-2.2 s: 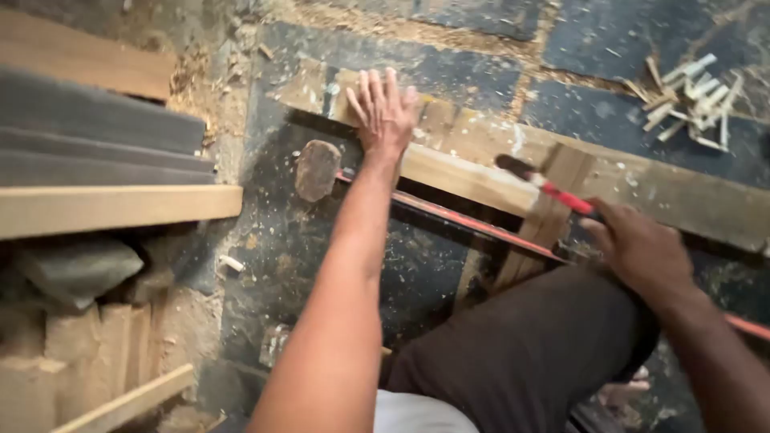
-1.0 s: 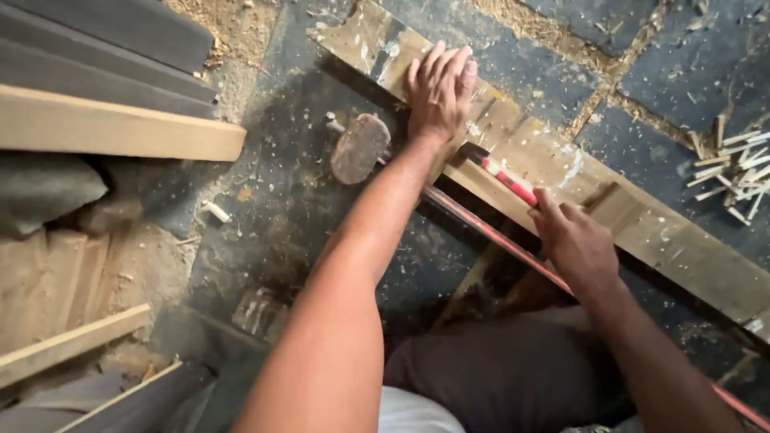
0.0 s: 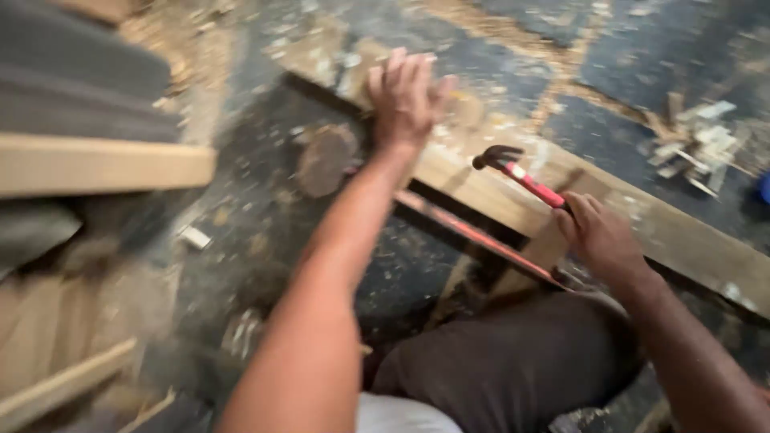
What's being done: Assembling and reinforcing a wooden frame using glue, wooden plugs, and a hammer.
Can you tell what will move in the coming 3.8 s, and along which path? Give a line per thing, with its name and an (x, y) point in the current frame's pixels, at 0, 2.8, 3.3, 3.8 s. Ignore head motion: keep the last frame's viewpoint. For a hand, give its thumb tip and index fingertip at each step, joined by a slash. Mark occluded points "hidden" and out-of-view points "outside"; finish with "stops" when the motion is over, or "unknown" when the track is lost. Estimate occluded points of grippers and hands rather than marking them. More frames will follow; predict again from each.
red-handled claw hammer: (535, 188) hidden hidden (681, 374)
left hand: (450, 80)/(425, 57) (368, 265)/(332, 233) (371, 269)/(335, 235) (353, 263)/(321, 236)

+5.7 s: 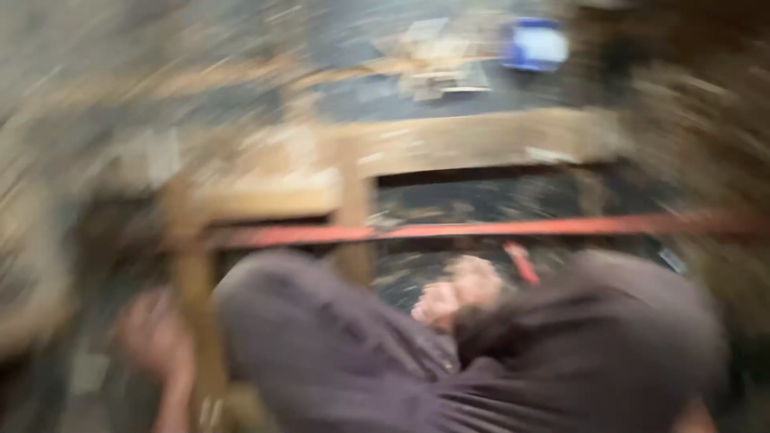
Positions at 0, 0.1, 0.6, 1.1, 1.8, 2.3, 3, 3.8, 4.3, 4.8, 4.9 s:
dark teal corded drill: hidden hidden hidden (490, 185) (336, 222) (339, 220) (336, 221) (344, 218) (342, 218) (339, 221) (337, 223)
left hand: (173, 290)/(162, 287) (184, 262)/(178, 262) (237, 208)/(249, 199) (347, 254)/(352, 189) (322, 204)/(335, 203) (325, 205)/(342, 202) (323, 211)/(344, 209) (328, 209)/(348, 198) (326, 210)/(336, 203) (336, 212)/(340, 205) (333, 211)/(343, 207)

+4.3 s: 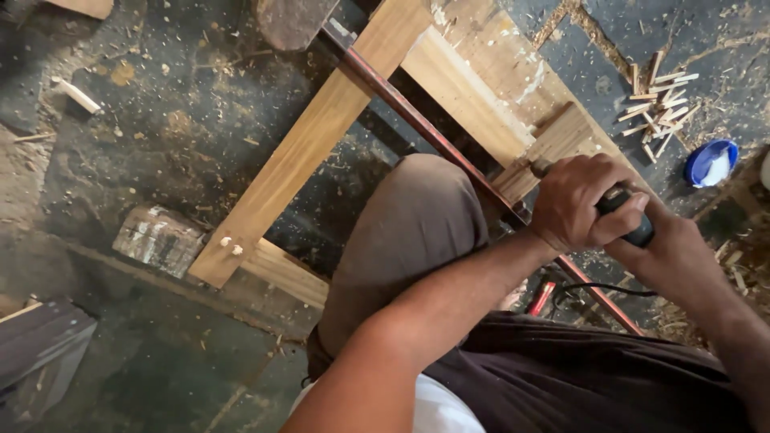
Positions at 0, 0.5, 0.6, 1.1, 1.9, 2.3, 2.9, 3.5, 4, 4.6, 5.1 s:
dark teal corded drill: (605, 200) (602, 200) (603, 201) (610, 184) (600, 195) (598, 185) (626, 203) (621, 206) (616, 210) (611, 200) (617, 171)
left hand: (645, 200)/(630, 188) (633, 203)/(620, 188) (636, 202)/(620, 193) (652, 189)/(628, 181) (625, 190)/(612, 179) (626, 178)/(615, 173) (672, 204)/(646, 196) (663, 212)/(639, 200) (654, 216)/(634, 202) (648, 199)/(630, 193) (668, 185)/(650, 148)
right hand: (608, 241)/(634, 213) (596, 242)/(614, 211) (598, 241)/(617, 213) (620, 231)/(628, 217) (600, 229)/(616, 196) (600, 229)/(608, 197) (628, 255)/(633, 238) (621, 253)/(629, 238) (621, 252)/(636, 228) (603, 242)/(615, 213) (616, 230)/(626, 207)

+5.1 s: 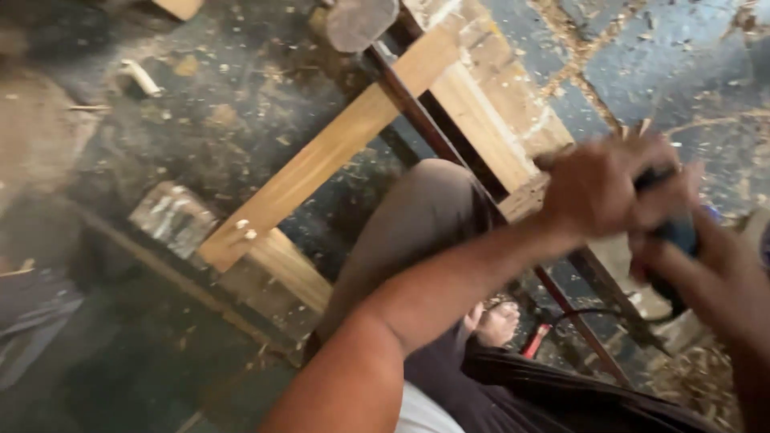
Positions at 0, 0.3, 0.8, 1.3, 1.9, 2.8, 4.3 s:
dark teal corded drill: (644, 192) (567, 97) (513, 48) (501, 50) (498, 52) (488, 52) (480, 68)
left hand: (691, 193)/(672, 175) (581, 43)/(578, 53) unknown
right hand: (639, 246)/(646, 232) (555, 136)/(563, 108) (504, 80)/(515, 45) (502, 83)/(514, 46) (498, 91)/(514, 44) (487, 85)/(496, 56) (481, 106)/(491, 87)

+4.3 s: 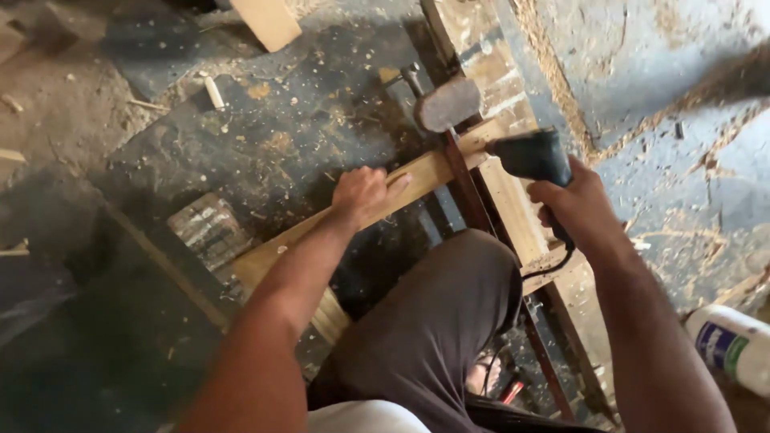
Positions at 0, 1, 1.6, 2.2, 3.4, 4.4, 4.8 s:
dark teal corded drill: (535, 156) (537, 163) (536, 164) (543, 152) (530, 149) (554, 147) (529, 139)
right hand: (532, 189)/(538, 173) (539, 195)/(546, 171) (544, 198)/(551, 181) (543, 188)/(547, 175) (537, 181)/(548, 149) (550, 183)/(556, 168) (534, 175)/(544, 157)

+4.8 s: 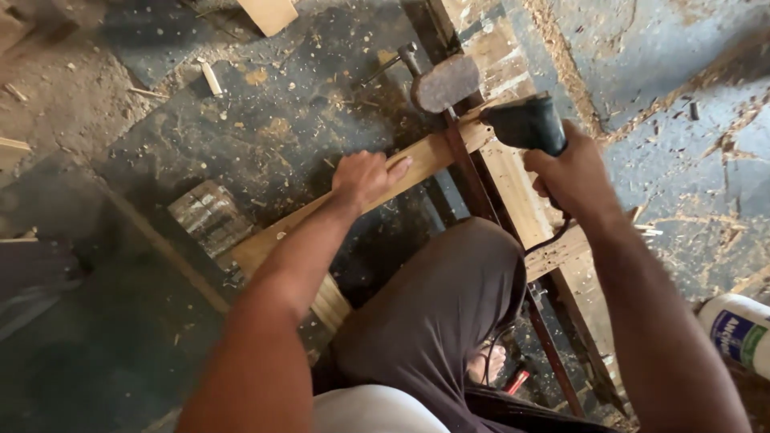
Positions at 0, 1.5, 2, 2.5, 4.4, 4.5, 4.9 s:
dark teal corded drill: (527, 124) outside outside hidden hidden hidden hidden
small wooden plug: hidden hidden hidden hidden hidden (608, 313) (576, 310)
left hand: (409, 163)/(377, 176) (349, 123)/(341, 125) unknown
right hand: (531, 160)/(543, 142) outside outside outside unknown

